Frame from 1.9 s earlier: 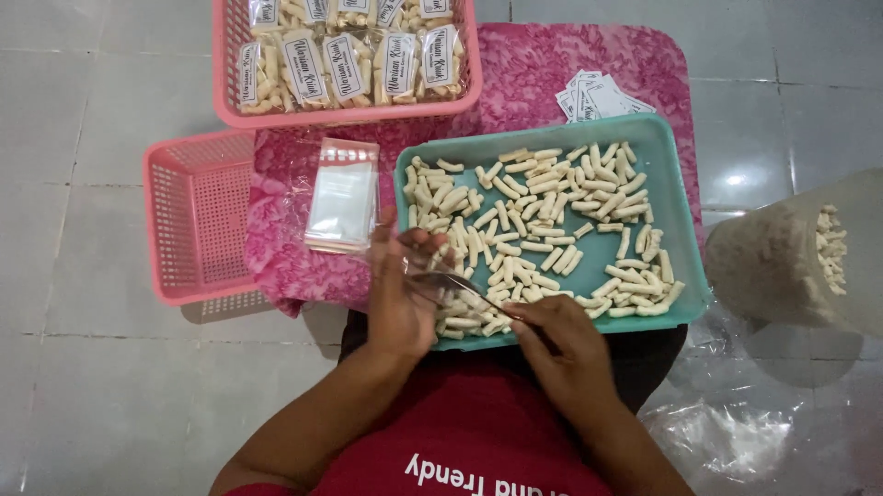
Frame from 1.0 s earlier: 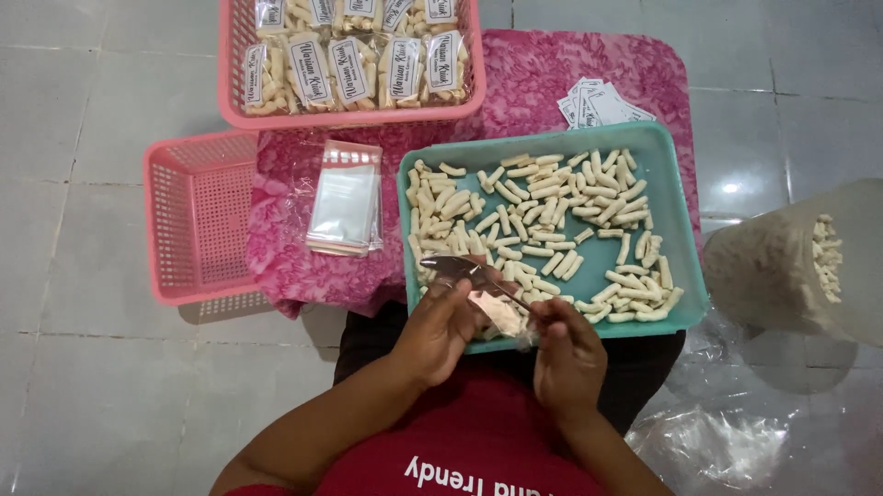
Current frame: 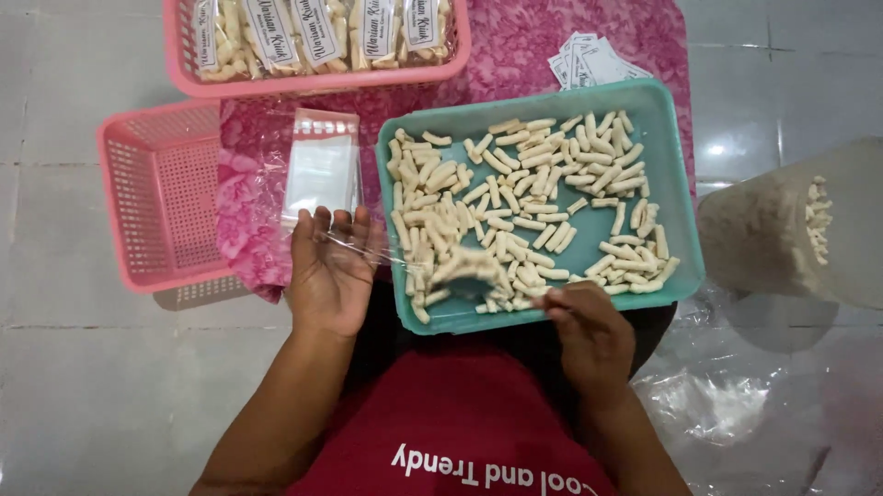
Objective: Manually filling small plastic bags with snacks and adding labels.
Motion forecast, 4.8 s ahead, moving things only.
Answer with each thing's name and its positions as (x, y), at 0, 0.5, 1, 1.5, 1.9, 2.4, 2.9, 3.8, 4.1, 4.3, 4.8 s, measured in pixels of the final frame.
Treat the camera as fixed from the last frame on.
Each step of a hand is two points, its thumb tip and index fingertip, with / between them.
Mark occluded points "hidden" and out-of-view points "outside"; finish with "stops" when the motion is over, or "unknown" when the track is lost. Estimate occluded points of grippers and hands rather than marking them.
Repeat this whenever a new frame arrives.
metal spoon: (508, 291) (532, 257) (518, 258) (548, 249) (514, 255) (543, 236) (510, 252) (516, 256) (585, 260) (532, 273) (515, 263)
small clear plastic snack bag: (366, 249) (370, 248) (370, 246) (392, 237) (414, 232) (380, 225) (377, 229) (410, 233) (378, 228) stops
left hand: (300, 217)/(320, 213) (306, 216)/(325, 209) (298, 211)/(329, 204) (334, 201)/(359, 200) (360, 206)/(377, 208) (308, 206)/(331, 199) (309, 207)/(334, 201) (356, 214)/(379, 203) (315, 215)/(343, 200) stops
right hand: (548, 313)/(547, 298) (582, 262)/(579, 241) (579, 238)/(579, 213) (632, 236)/(644, 198) (552, 327)/(562, 324) (574, 237)/(576, 218) (570, 224)/(565, 203) (599, 346)/(607, 339) (630, 256)/(640, 228) (578, 253)/(580, 226) (583, 226)/(578, 204)

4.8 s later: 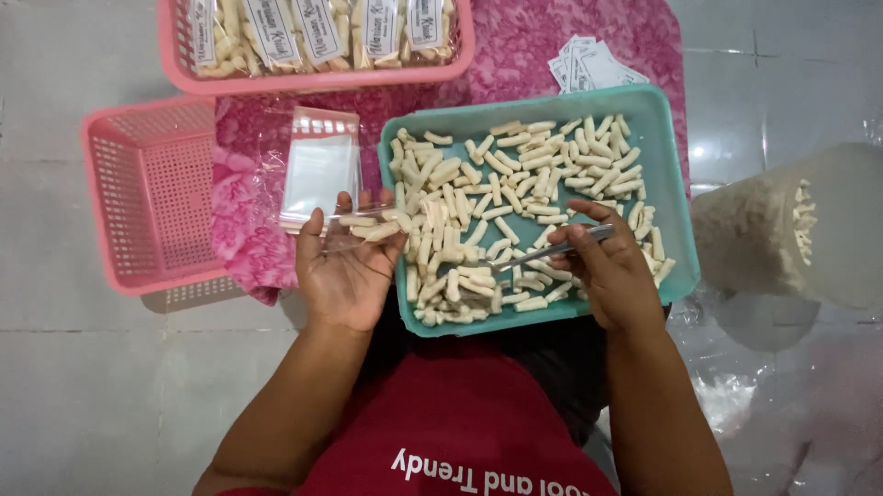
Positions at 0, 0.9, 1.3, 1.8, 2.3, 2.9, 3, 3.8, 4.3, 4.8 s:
metal spoon: (513, 262) (531, 256) (582, 246) (495, 244) (596, 213) (600, 212) (610, 212) (601, 278) (601, 286) (624, 275)
small clear plastic snack bag: (375, 227) (431, 226) (386, 221) (372, 221) (401, 218) (446, 218) (447, 216) (468, 216) (472, 229) (466, 235)
left hand: (314, 211)/(341, 195) (377, 212)/(408, 197) (324, 207)/(353, 190) (306, 212)/(334, 196) (340, 207)/(382, 189) (399, 205)/(426, 189) (400, 203)/(424, 191) (417, 207)/(448, 198) (424, 211)/(457, 197) (426, 209)/(447, 199)
right hand: (580, 226)/(574, 205) (567, 333)/(572, 317) (629, 237)/(637, 221) (548, 219)/(542, 202) (670, 197)/(675, 166) (663, 224)/(701, 186) (686, 236)/(724, 209) (631, 354)/(653, 364) (651, 356)/(680, 363) (705, 341)/(680, 369)

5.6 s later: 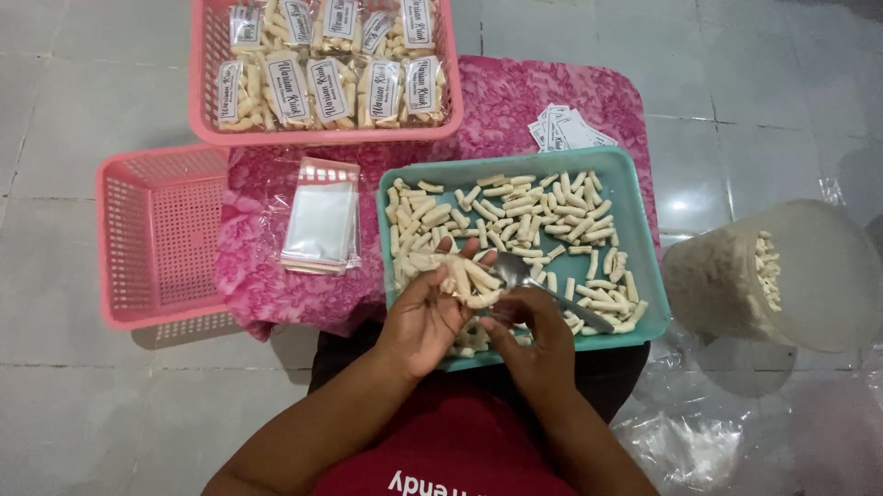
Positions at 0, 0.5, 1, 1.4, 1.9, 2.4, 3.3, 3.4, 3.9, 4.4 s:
small clear plastic snack bag: (462, 280) (468, 275) (481, 276) (521, 286) (505, 304) (502, 283) (486, 268) (487, 270) (477, 285) (491, 275)
left hand: (442, 269)/(449, 238) (458, 281)/(459, 286) (481, 289)/(464, 310) (464, 294)/(456, 255) (489, 325)/(487, 288) (486, 309)/(481, 289) (475, 302)/(477, 274) (486, 314)/(483, 277) (487, 336)/(479, 283) (472, 317)/(475, 271)
right hand: (484, 323)/(502, 299) (525, 297)/(548, 260) (519, 288)/(554, 255) (601, 272)/(621, 242) (542, 280)/(544, 241) (513, 294)/(518, 249) (505, 305)/(505, 297) (505, 303)/(505, 295) (505, 303)/(500, 294) (500, 305)/(502, 304)

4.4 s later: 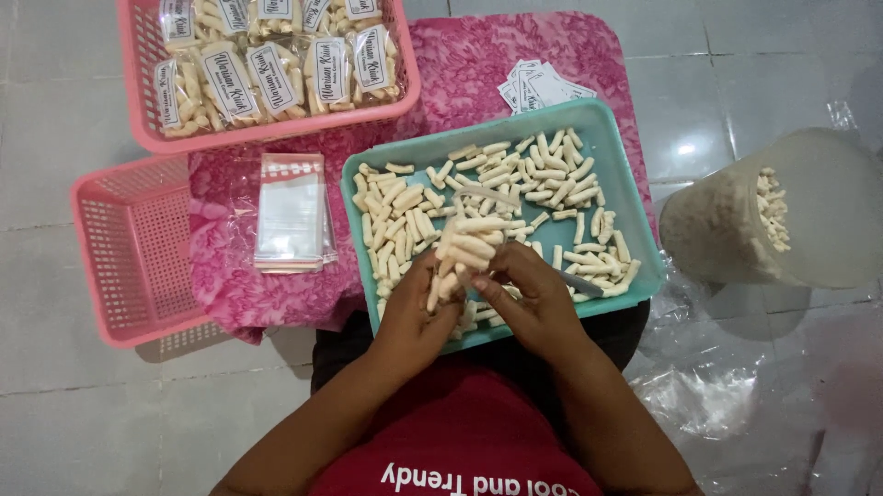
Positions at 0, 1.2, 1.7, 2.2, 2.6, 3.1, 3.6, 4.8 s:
small clear plastic snack bag: (466, 251) (475, 252) (467, 273) (468, 285) (458, 281) (462, 287) (475, 288) (466, 289)
left hand: (452, 297)/(451, 248) (448, 279)/(449, 257) (460, 289)/(456, 259) (468, 291)/(463, 261) (443, 271)/(448, 251) (464, 298)/(465, 260) (482, 322)/(470, 268) (463, 295)/(467, 276)
right hand: (477, 281)/(481, 280) (472, 293)/(493, 261) (491, 271)/(487, 252) (492, 273)/(483, 266) (497, 266)/(483, 248) (473, 287)/(472, 281) (499, 259)/(500, 264) (497, 266)/(488, 267)

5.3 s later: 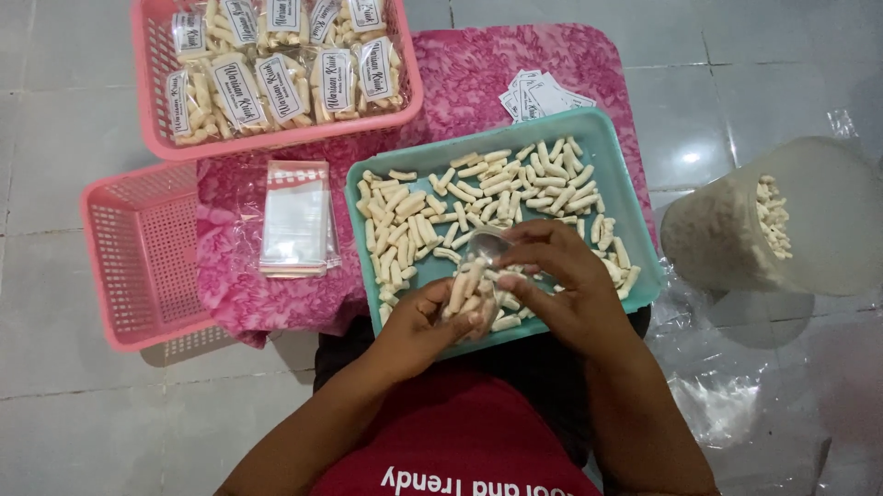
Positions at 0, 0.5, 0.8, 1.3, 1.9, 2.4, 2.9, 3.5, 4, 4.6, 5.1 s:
small clear plastic snack bag: (472, 292) (475, 293) (471, 295) (461, 299) (460, 295) (461, 307) (461, 306) (459, 311) (454, 294) (446, 293) (427, 306)
left hand: (472, 315)/(478, 296) (471, 314)/(478, 285) (472, 314)/(477, 279) (460, 303)/(461, 277) (450, 301)/(460, 272) (462, 316)/(463, 265) (462, 319)/(464, 290) (467, 316)/(468, 293) (462, 309)/(454, 285) (453, 295)/(454, 280) (417, 290)/(425, 268)
right hand: (502, 277)/(498, 266) (507, 276)/(508, 273) (498, 279)/(497, 277) (493, 309)/(489, 286) (501, 303)/(494, 290) (502, 296)/(500, 292) (496, 294)/(497, 286) (488, 294)/(478, 291) (465, 312)/(466, 282) (459, 307)/(467, 265) (487, 336)/(486, 303)

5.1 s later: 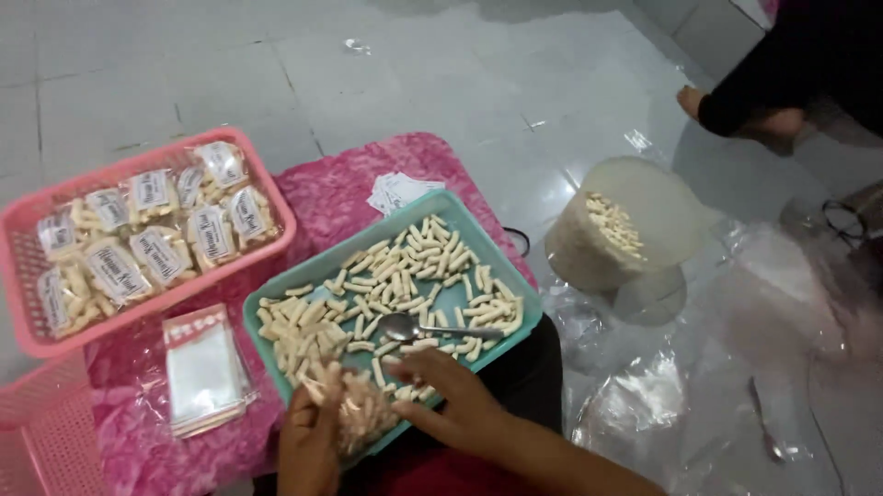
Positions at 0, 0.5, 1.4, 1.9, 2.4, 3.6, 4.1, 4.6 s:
small clear plastic snack bag: (352, 404) (331, 407) (325, 407) (350, 366) (347, 359) (366, 345) (431, 368) (384, 372)
left hand: (336, 393)/(340, 368) (315, 403)/(317, 363) (297, 400)/(305, 369) (319, 356)/(339, 328) (333, 354)/(350, 336) (373, 364)/(378, 331) (438, 391)/(439, 364) (393, 399)/(390, 374)
right hand: (403, 410)/(393, 379) (512, 475)/(506, 478) unknown

